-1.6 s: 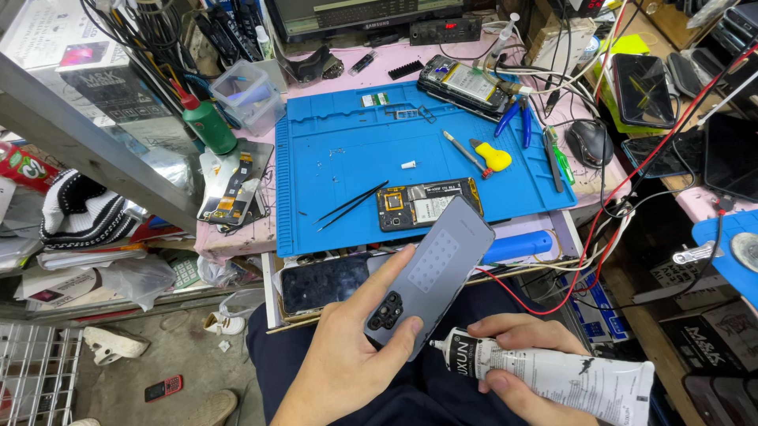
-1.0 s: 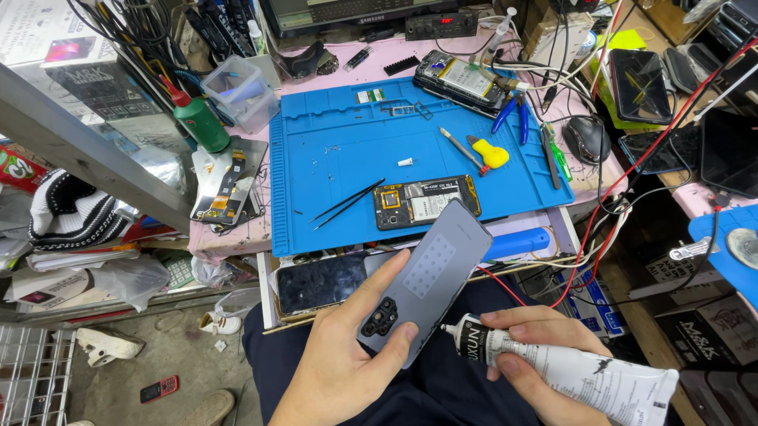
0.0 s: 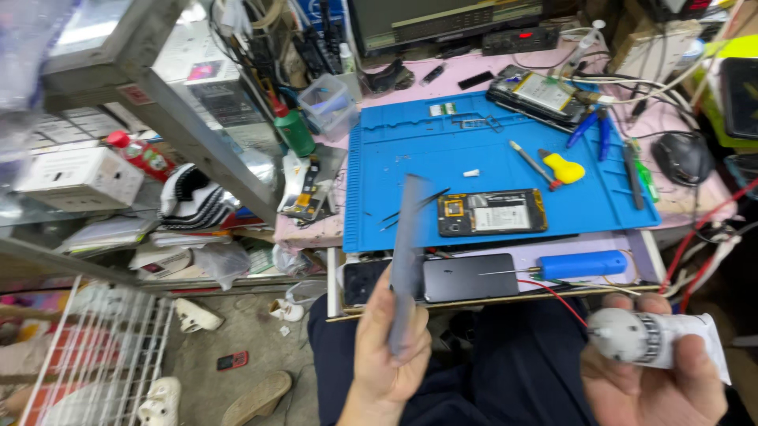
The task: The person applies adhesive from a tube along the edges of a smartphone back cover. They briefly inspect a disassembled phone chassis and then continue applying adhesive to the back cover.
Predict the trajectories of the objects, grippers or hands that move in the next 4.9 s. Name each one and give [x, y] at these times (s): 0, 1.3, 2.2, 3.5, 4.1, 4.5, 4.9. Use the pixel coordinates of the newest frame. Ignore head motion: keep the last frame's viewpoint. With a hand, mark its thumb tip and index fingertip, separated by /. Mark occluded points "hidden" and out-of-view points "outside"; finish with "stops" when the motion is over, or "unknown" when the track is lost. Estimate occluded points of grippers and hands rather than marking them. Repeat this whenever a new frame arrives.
gray smartphone back cover: [407, 263] [471, 291] [473, 300] [477, 315] [479, 323] [479, 327] [479, 331]
white adhesive tube: [657, 340] [604, 422] [620, 405] [672, 394] [708, 379] [727, 375] [725, 368]
left hand: [385, 288]/[412, 253] [457, 330]/[443, 277] [457, 338]/[445, 287] [456, 354]/[449, 303] [459, 362]/[451, 306] [455, 362]/[447, 309] [456, 366]/[450, 313]
right hand: [701, 350]/[650, 310] [549, 407]/[569, 379] [571, 390]/[590, 360] [608, 367]/[636, 354] [647, 351]/[675, 332] [667, 343]/[692, 321] [657, 336]/[688, 316]

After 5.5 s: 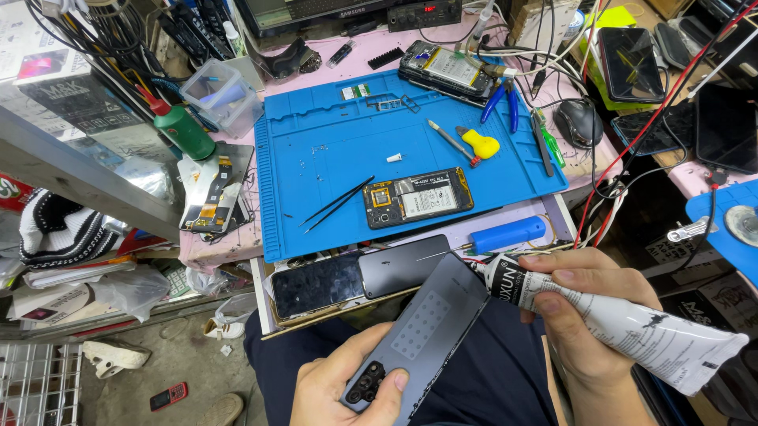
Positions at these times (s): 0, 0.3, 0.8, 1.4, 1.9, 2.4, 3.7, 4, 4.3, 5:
gray smartphone back cover: [417, 335] [423, 341] [428, 343] [430, 343] [425, 345] [426, 329] [477, 275] [355, 276] [337, 284] [342, 286]
white adhesive tube: [604, 316] [600, 313] [600, 314] [576, 345] [556, 367] [518, 388] hidden [531, 360] [500, 368] [512, 367]
left hand: [396, 376]/[391, 327] [403, 378]/[399, 329] [409, 380]/[406, 333] [417, 383]/[412, 327] [420, 384]/[415, 327] [426, 392]/[418, 323] [490, 311]/[478, 265] [383, 295]/[379, 272] [372, 300]/[372, 286] [380, 308]/[380, 298]
right hand: [545, 299]/[563, 281] [541, 297]/[559, 283] [543, 298]/[559, 280] [512, 327]/[528, 306] [492, 355]/[510, 327] [463, 381]/[480, 354] unknown

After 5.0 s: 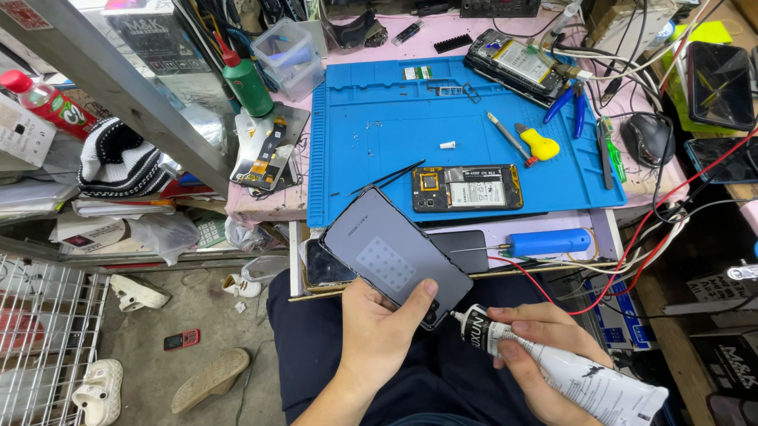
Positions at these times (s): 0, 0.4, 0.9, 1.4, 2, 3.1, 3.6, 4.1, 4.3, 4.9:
gray smartphone back cover: [396, 254] [396, 264] [401, 267] [397, 265] [403, 263] [414, 282] [420, 285] [427, 295] [430, 299] [439, 311]
white adhesive tube: [559, 367] [587, 360] [597, 357] [588, 376] [544, 400] [606, 367] [609, 364] [611, 360] [611, 359] [616, 353]
left hand: [431, 283]/[431, 273] [432, 293]/[429, 279] [436, 300]/[433, 288] [434, 296]/[430, 285] [439, 296]/[438, 286] [449, 319]/[449, 305] [452, 323]/[454, 308] [458, 331]/[458, 317] [460, 336]/[458, 319] [465, 347]/[463, 330]
right hand: [504, 346]/[519, 324] [528, 336]/[547, 317] [537, 329]/[558, 310] [526, 349]/[545, 326] [486, 378]/[509, 359] [540, 336]/[564, 320] [542, 331]/[563, 313] [541, 326]/[563, 308] [541, 325]/[562, 307] [545, 320]/[568, 302]

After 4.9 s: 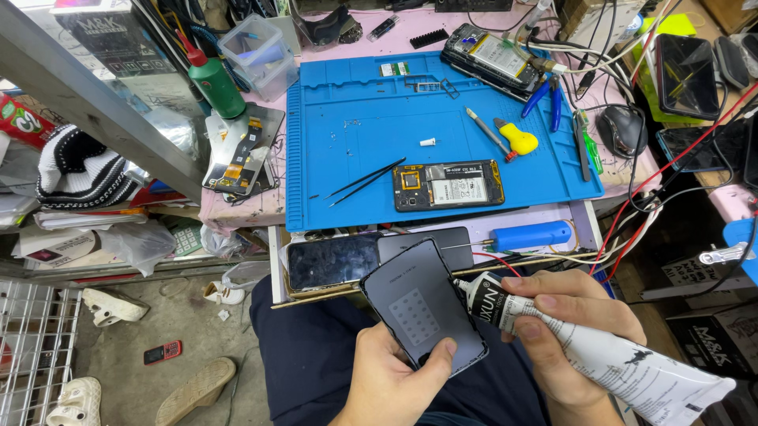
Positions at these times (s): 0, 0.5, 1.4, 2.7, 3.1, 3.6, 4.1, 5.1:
gray smartphone back cover: [423, 311] [439, 320] [456, 334] [404, 345] [408, 329] [404, 325] [406, 328] [416, 349]
white adhesive tube: [596, 348] [615, 347] [609, 351] [532, 333] [499, 382] [487, 389] [506, 371] [535, 356]
left hand: [449, 346]/[447, 329] [461, 355]/[459, 338] [472, 364]/[472, 338] [373, 285]/[450, 315] [384, 285]/[440, 300] [386, 284]/[440, 301] [387, 285]/[447, 307] [391, 295]/[456, 345]
right hand: [526, 318]/[548, 298] [546, 312]/[570, 290] [541, 316]/[571, 295] [487, 339]/[488, 305] [440, 396]/[441, 358] [430, 402]/[431, 369] [447, 374]/[447, 346] [473, 346]/[482, 323]

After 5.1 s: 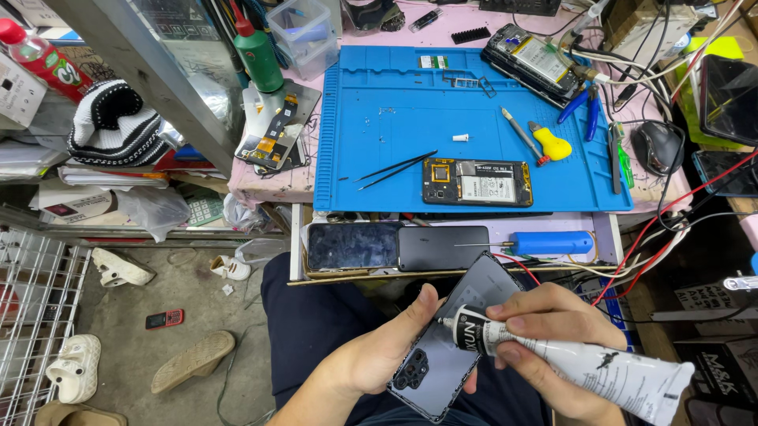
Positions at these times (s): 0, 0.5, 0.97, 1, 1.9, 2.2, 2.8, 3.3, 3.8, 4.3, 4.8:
gray smartphone back cover: [452, 338] [455, 341] [456, 349] [456, 349] [406, 299] [362, 133] [403, 136] stops
white adhesive tube: [568, 362] [592, 350] [632, 332] [633, 332] [675, 257] [680, 278] [678, 312] [672, 311] [662, 303] [652, 301] [650, 304]
small white tube cap: [461, 137] [461, 137] [461, 137] [461, 137] [461, 137] [461, 137] [461, 137] [485, 195] [524, 286] [545, 301] [550, 301]
left hand: [422, 284]/[481, 342] [425, 291]/[479, 357] [431, 299]/[492, 347] [431, 300]/[492, 347] [373, 252]/[441, 280] [347, 104]/[374, 124] [420, 97]/[398, 93] [518, 129]/[517, 120] [572, 291]/[572, 271] [584, 307]/[586, 288] [584, 306]/[588, 288]
right hand: [502, 345]/[515, 323] [526, 331]/[541, 309] [560, 313]/[576, 300] [561, 312]/[577, 299] [718, 284]/[669, 238] [705, 293]/[658, 258] [679, 318]/[652, 285] [679, 311]/[655, 282] [672, 304]/[639, 280] [657, 301]/[626, 277] [652, 302]/[625, 278]

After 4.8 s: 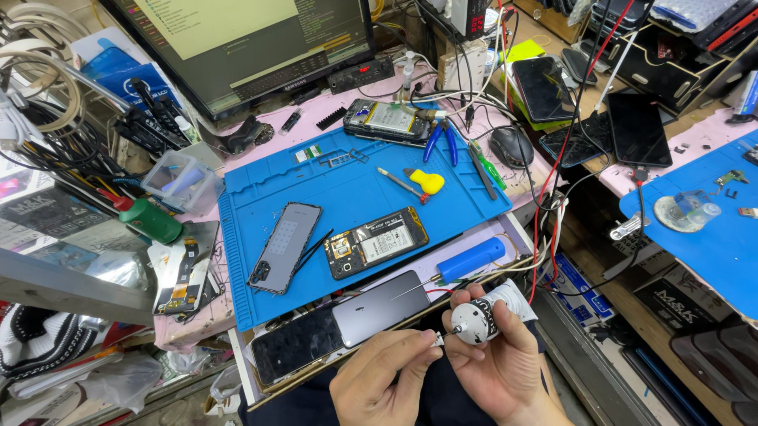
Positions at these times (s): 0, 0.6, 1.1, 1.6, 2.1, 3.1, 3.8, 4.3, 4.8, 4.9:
white adhesive tube: [491, 314] [506, 322] [486, 355] [453, 361] [298, 355] [286, 347] stops
small white tube cap: [437, 340] [440, 343] [427, 381] [404, 391] [258, 397] [267, 385] stops
black phone chassis with exposed battery and orange tape: [377, 243] [377, 243] [377, 243] [377, 243] [377, 243] [370, 247] [375, 255] [382, 302] [378, 321] [378, 321]
left hand: [437, 346]/[429, 331] [435, 363]/[435, 377] [426, 388]/[422, 376] [407, 401]/[396, 400] [254, 399]/[255, 397] [393, 309]/[397, 299] [390, 299]/[397, 289] [393, 327]/[391, 309] [394, 352]/[387, 323] [392, 354]/[384, 324]
right hand: [503, 305]/[478, 293] [485, 328]/[480, 308] [461, 362]/[462, 344] [428, 360]/[426, 355] [423, 287]/[418, 272] [412, 248]/[419, 249] [421, 268]/[423, 274] [468, 309]/[449, 297] [467, 321]/[455, 317] [465, 324]/[455, 320]

